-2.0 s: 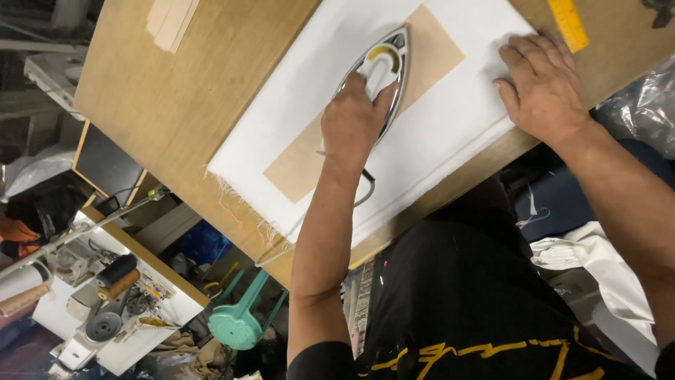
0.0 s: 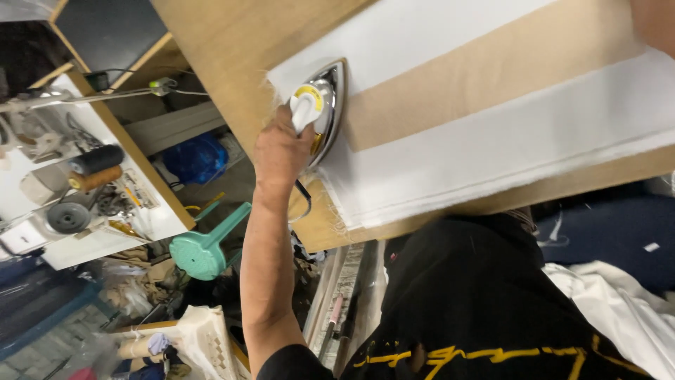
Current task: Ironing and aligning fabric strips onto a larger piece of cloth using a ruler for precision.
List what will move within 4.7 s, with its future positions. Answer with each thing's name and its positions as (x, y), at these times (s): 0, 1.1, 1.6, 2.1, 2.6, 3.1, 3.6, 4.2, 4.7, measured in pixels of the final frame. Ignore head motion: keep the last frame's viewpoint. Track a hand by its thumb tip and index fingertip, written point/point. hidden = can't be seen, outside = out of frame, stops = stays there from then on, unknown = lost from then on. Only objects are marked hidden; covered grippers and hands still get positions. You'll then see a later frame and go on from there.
chrome iron with white handle: (311, 116) (183, 43) stops
wide beige fabric strip: (496, 69) hidden (524, 90) (464, 48) (470, 62) stops
left hand: (313, 128)/(293, 116) (281, 115)/(261, 101) (366, 102)/(367, 94) (326, 125)/(339, 118) (352, 149)/(362, 132) (404, 157)/(376, 129) (387, 163)/(362, 138) (436, 170)/(421, 143) (561, 167)/(559, 150)

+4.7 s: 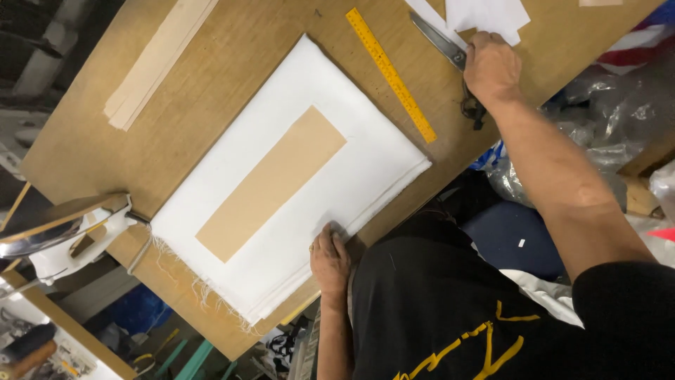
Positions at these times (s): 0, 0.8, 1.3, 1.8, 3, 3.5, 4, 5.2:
narrow white interfacing strip: (432, 17) (435, 25) (455, 133) (415, 164) (254, 186) (260, 184) (261, 185) (248, 189)
left hand: (334, 236)/(329, 225) (332, 230)/(329, 221) (431, 141)/(418, 108) (368, 227)/(374, 214) (203, 238)/(209, 238) (199, 239)/(206, 238) (203, 239)/(206, 243) (206, 242)/(204, 241)
right hand: (470, 48)/(473, 50) (458, 38)/(458, 37) (490, 127)/(476, 124) (467, 121)/(472, 138) (317, 134)/(322, 136) (328, 125)/(337, 132) (322, 126)/(332, 130) (269, 196)/(263, 184)

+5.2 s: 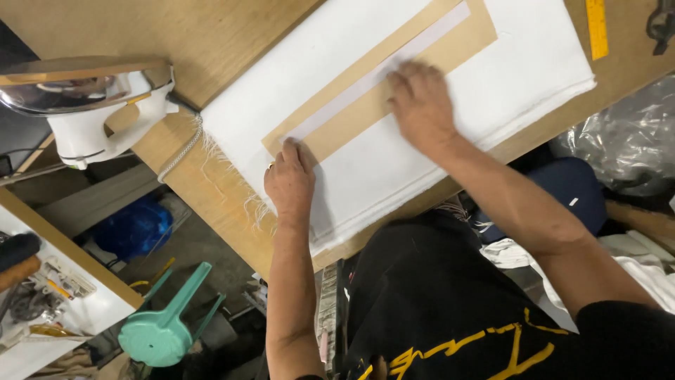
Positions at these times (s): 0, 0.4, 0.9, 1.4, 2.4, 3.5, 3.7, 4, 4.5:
chrome iron with white handle: (90, 108) (90, 108) (90, 108) (90, 108) (89, 102) (246, 153) (263, 152) (266, 147) (281, 137)
narrow white interfacing strip: (377, 76) (357, 86) stops
left hand: (296, 145)/(291, 144) (292, 158)/(280, 146) (274, 176)/(263, 163) (154, 150)/(124, 147) (103, 131)/(80, 118) (272, 179)/(233, 168) (287, 175)/(247, 165) (291, 170)/(252, 159) (301, 160)/(265, 149)
right hand: (394, 92)/(395, 73) (359, 118)/(358, 93) (359, 119)/(357, 98) (361, 118)/(360, 98) (359, 122)/(358, 93) (362, 117)/(358, 96) (361, 116)/(359, 96) (361, 115)/(359, 95) (375, 99)/(380, 76)

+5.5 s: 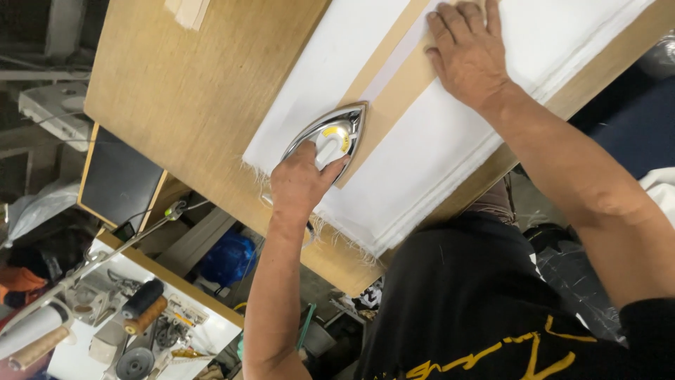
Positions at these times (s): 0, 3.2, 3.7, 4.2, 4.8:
chrome iron with white handle: (323, 146) (311, 171) (317, 174) (310, 172) (310, 168)
left hand: (347, 161)/(312, 159) (329, 175)/(300, 180) (329, 176)/(298, 180) (325, 174)/(297, 178) (323, 174)/(296, 179)

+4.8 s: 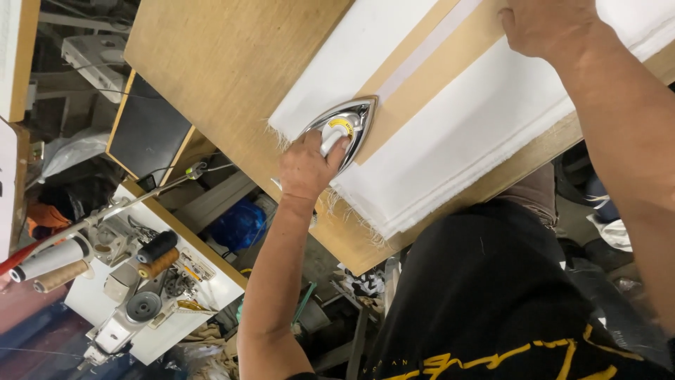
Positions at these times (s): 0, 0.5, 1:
left hand: (345, 142)/(317, 145) (347, 140)/(320, 142) (355, 132)/(327, 135)

